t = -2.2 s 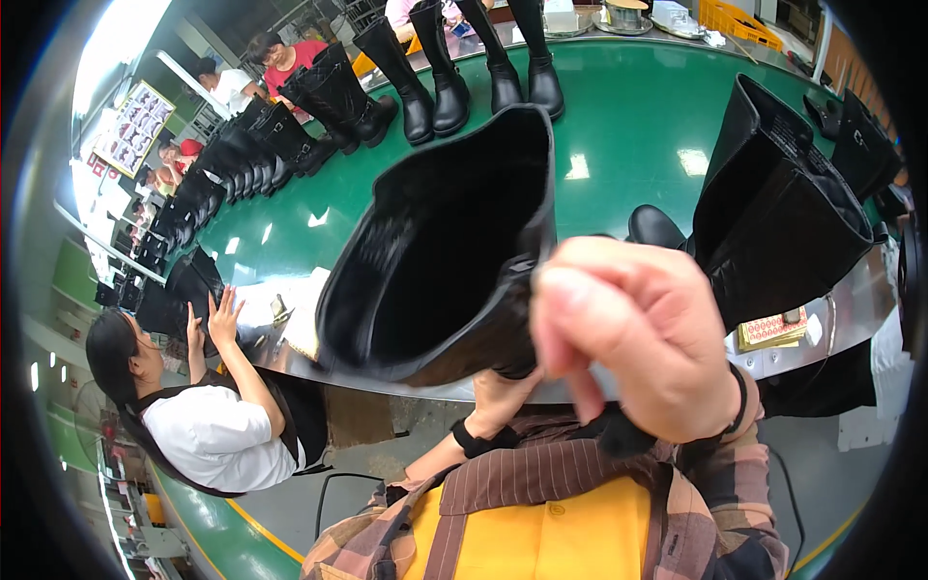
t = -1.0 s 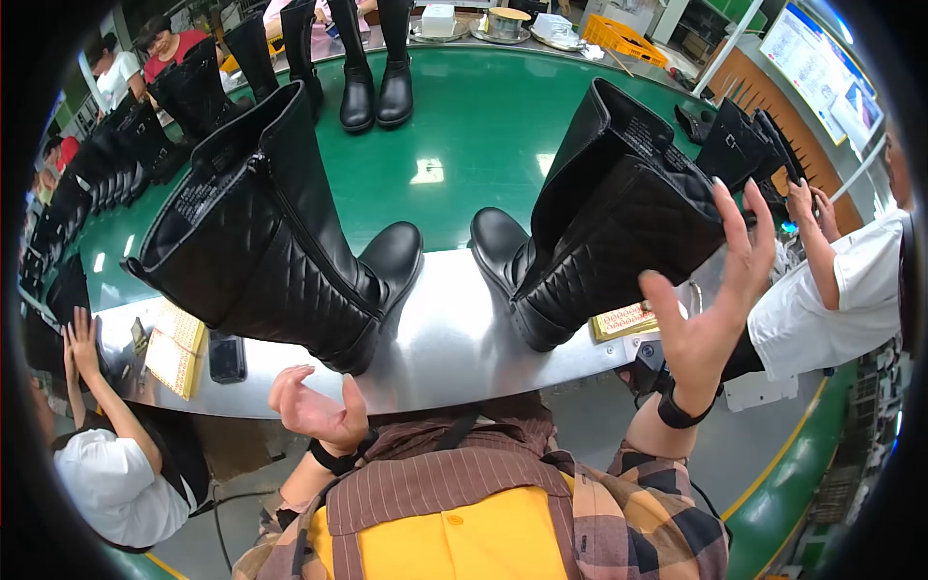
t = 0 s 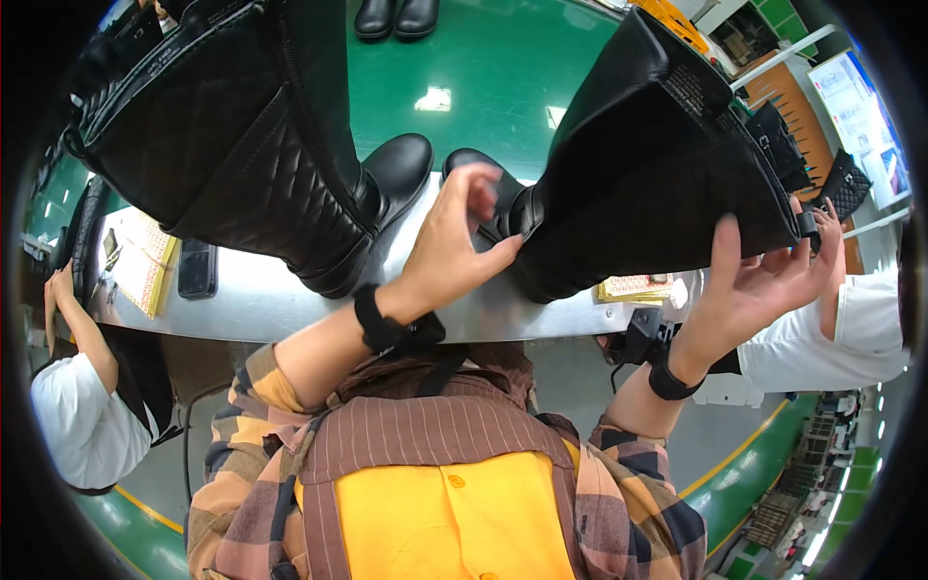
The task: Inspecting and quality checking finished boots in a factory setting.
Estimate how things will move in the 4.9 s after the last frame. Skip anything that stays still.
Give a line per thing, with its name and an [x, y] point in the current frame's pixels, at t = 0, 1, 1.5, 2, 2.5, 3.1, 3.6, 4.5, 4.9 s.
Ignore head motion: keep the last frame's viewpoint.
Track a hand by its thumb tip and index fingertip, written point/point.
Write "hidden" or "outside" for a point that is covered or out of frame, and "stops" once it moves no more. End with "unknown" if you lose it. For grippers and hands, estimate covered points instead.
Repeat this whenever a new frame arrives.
tall black quilted boot: [254, 167] [254, 167] [254, 167] [254, 167] [254, 167] [310, 152] [325, 152] [296, 131] [285, 121]
tall black quilted boot: [645, 181] [661, 174] [691, 176] [680, 165] [654, 172] [614, 184] [577, 165] [568, 173] [568, 173]
left hand: [518, 228]/[498, 176] [672, 157]/[662, 222] [689, 162]/[668, 217] [682, 153]/[667, 208] [667, 147]/[660, 208] [346, 280]/[291, 216] [386, 281]/[364, 239] [185, 60]/outside [191, 60]/outside
right hand: [723, 219]/[815, 233] [525, 284]/[542, 253] [723, 285]/[785, 241] [733, 216]/[811, 205] [522, 273]/[537, 242] [521, 296]/[527, 249] [465, 269]/[477, 243] [520, 296]/[528, 250] [627, 216]/[627, 194]

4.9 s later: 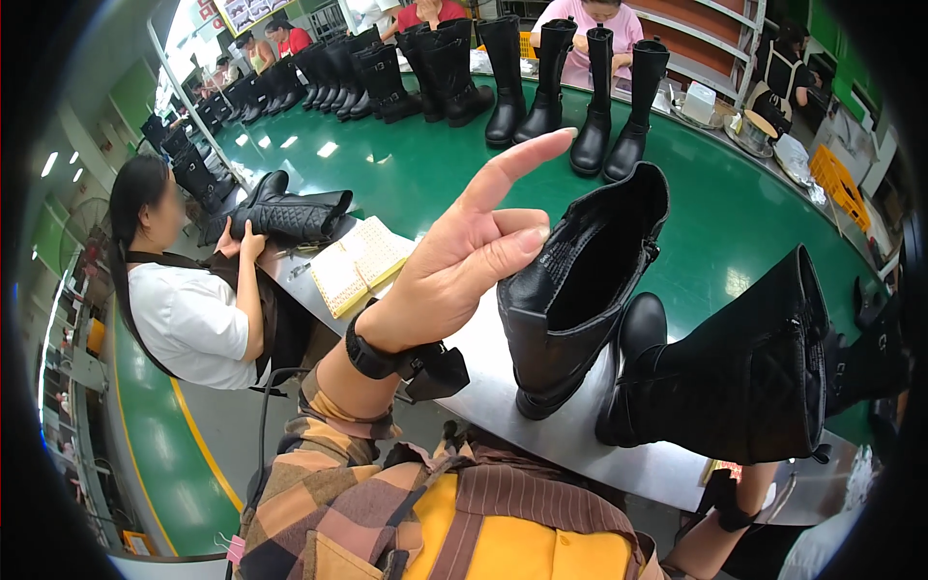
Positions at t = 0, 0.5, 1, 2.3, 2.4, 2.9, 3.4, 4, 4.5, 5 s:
tall black quilted boot: [576, 297] [554, 294] [554, 292] [553, 291] [550, 292] [495, 258] [526, 308] [503, 289] [401, 338] [721, 454]
tall black quilted boot: [725, 370] [737, 370] [741, 381] [737, 381] [727, 380] [745, 361] [734, 396] [755, 410] [549, 364] [708, 316]
left hand: [547, 240]/[551, 138] [518, 245]/[531, 147] [514, 244]/[513, 149] [481, 243]/[498, 173] [490, 292]/[491, 228] [554, 395]/[556, 365] [575, 391]/[599, 362] [573, 385]/[592, 368] [586, 411]/[605, 366] [608, 329]/[622, 306]
right hand: [753, 418]/[761, 399] [830, 308]/[823, 328] [823, 316]/[806, 301] [813, 339]/[804, 316] [777, 390]/[780, 365] [621, 419]/[645, 392] [684, 440]/[665, 407] [645, 419]/[648, 398] [691, 361]/[711, 329] [710, 385]/[682, 359]

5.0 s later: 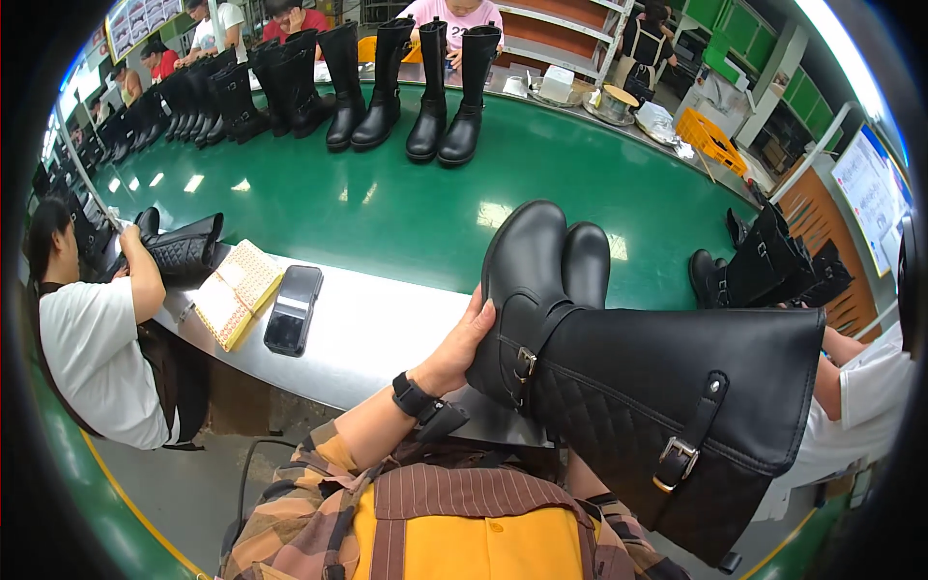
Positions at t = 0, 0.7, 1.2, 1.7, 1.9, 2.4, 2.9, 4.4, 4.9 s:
tall black quilted boot: [638, 384] [496, 204] [490, 205] [499, 188] [547, 217] [618, 256] [582, 88] [574, 130] [574, 130]
tall black quilted boot: [586, 268] [596, 226] [596, 228] [607, 208] [611, 253] [622, 306] [562, 115] [533, 122] [533, 122]
left hand: [488, 297]/[499, 275] [429, 284]/[462, 276] [424, 287]/[456, 277] [432, 295]/[461, 285] [444, 305]/[490, 302] [513, 319]/[537, 331] [454, 297]/[470, 295] [418, 148]/[408, 150] [419, 144]/[412, 142]
right hand: [606, 330]/[571, 313] [625, 330]/[589, 312] [621, 330]/[586, 313] [608, 340]/[572, 319] [573, 358]/[602, 309] [596, 360]/[594, 311] [565, 139]/[603, 135] [562, 415]/[573, 425] [559, 417]/[571, 432]

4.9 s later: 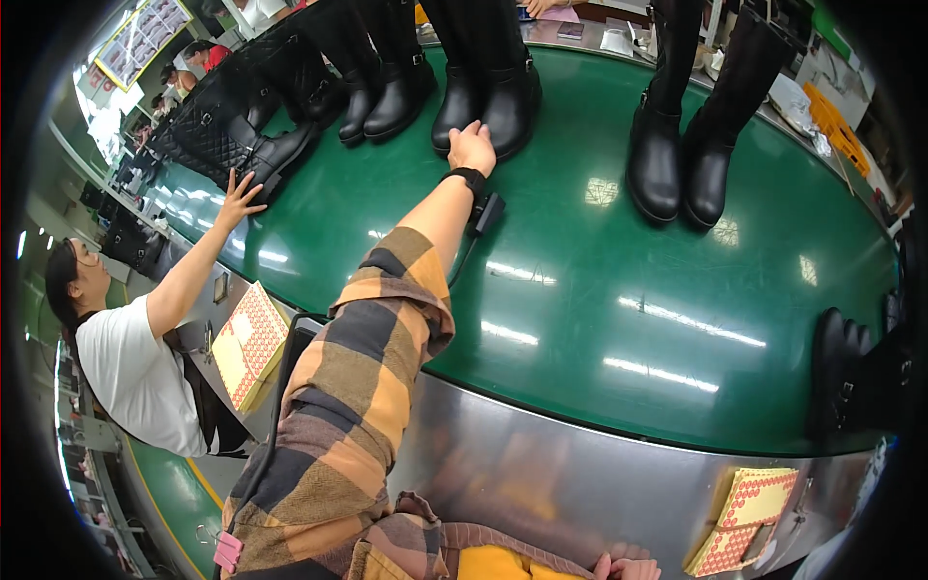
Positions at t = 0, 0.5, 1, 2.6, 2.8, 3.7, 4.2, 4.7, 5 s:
right hand: [606, 551]/[609, 573] [604, 552]/[609, 572] [602, 553]/[607, 572] [615, 544]/[619, 556] [616, 540]/[620, 554] [602, 537]/[614, 543] [597, 540]/[611, 549] stops

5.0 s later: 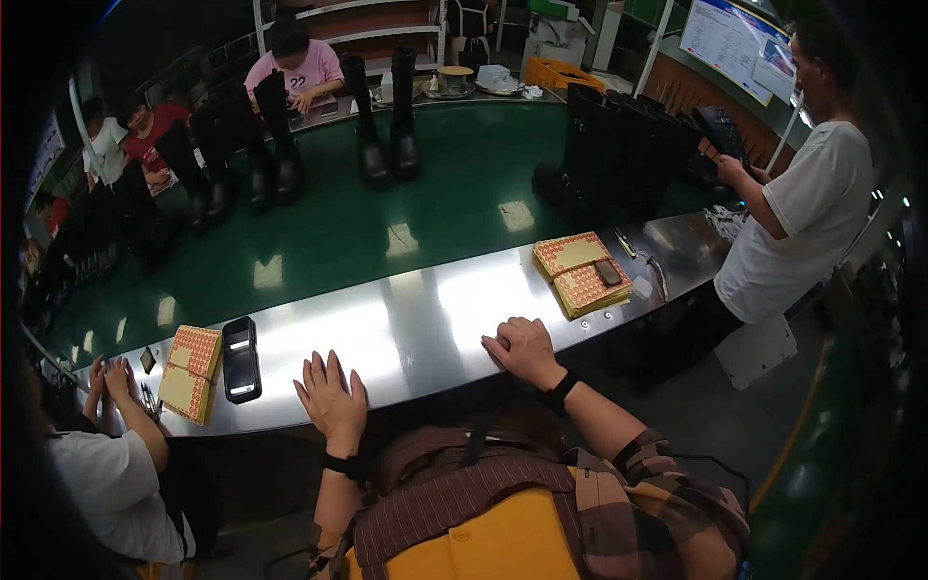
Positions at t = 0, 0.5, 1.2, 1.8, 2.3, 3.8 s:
pair of black buckled boots: [587, 157] [587, 157] [576, 153] [453, 133] [281, 197] [105, 321]
tall black quilted boot: hidden hidden hidden [477, 97] [477, 97] [631, 157]
tall black quilted boot: hidden hidden hidden [538, 127] [538, 127] [649, 173]
left hand: [351, 377]/[330, 355] [355, 380]/[330, 359] [351, 385]/[329, 360] [339, 372]/[314, 357] [337, 376]/[317, 360] [332, 379]/[312, 359]
right hand: [487, 342]/[506, 346] [580, 160]/[588, 135] [609, 131]/[631, 126] [497, 54]/[517, 43] [268, 182]/[270, 150] [673, 145]/[684, 131]

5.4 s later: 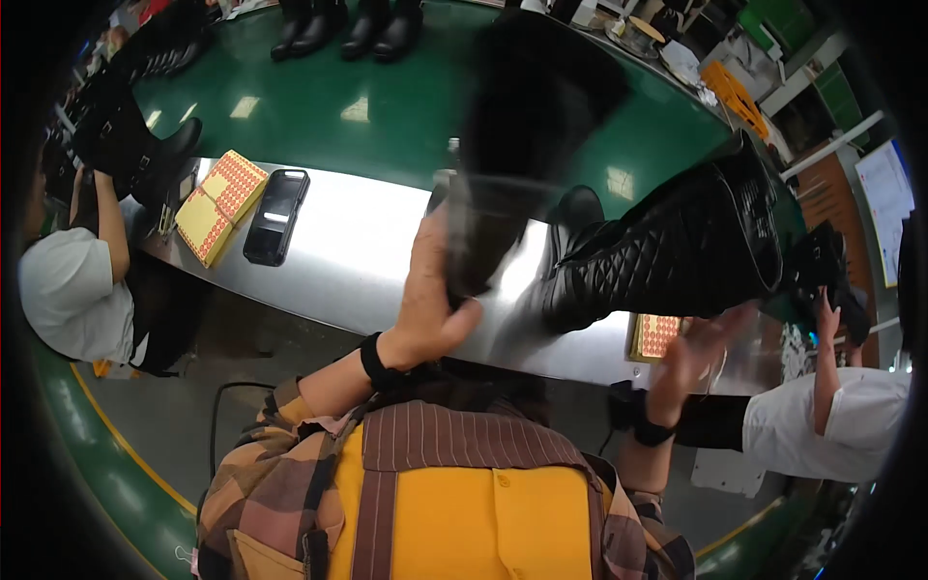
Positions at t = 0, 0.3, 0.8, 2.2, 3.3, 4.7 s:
tall black quilted boot: [515, 145] [419, 170] [414, 138] [382, 147] [377, 149] [374, 158]
tall black quilted boot: [660, 246] [669, 233] [691, 274] [691, 274] [691, 274] [703, 259]
left hand: [481, 300]/[477, 224] [469, 288]/[459, 266] [402, 251]/[291, 165] [444, 283]/[413, 223] [454, 292]/[438, 268] [577, 286]/[576, 246]
right hand: [659, 319]/[727, 286] [596, 280]/[605, 276] [645, 374]/[686, 373] [472, 278]/[477, 272] [534, 120]/[524, 202] [764, 288]/[821, 306]

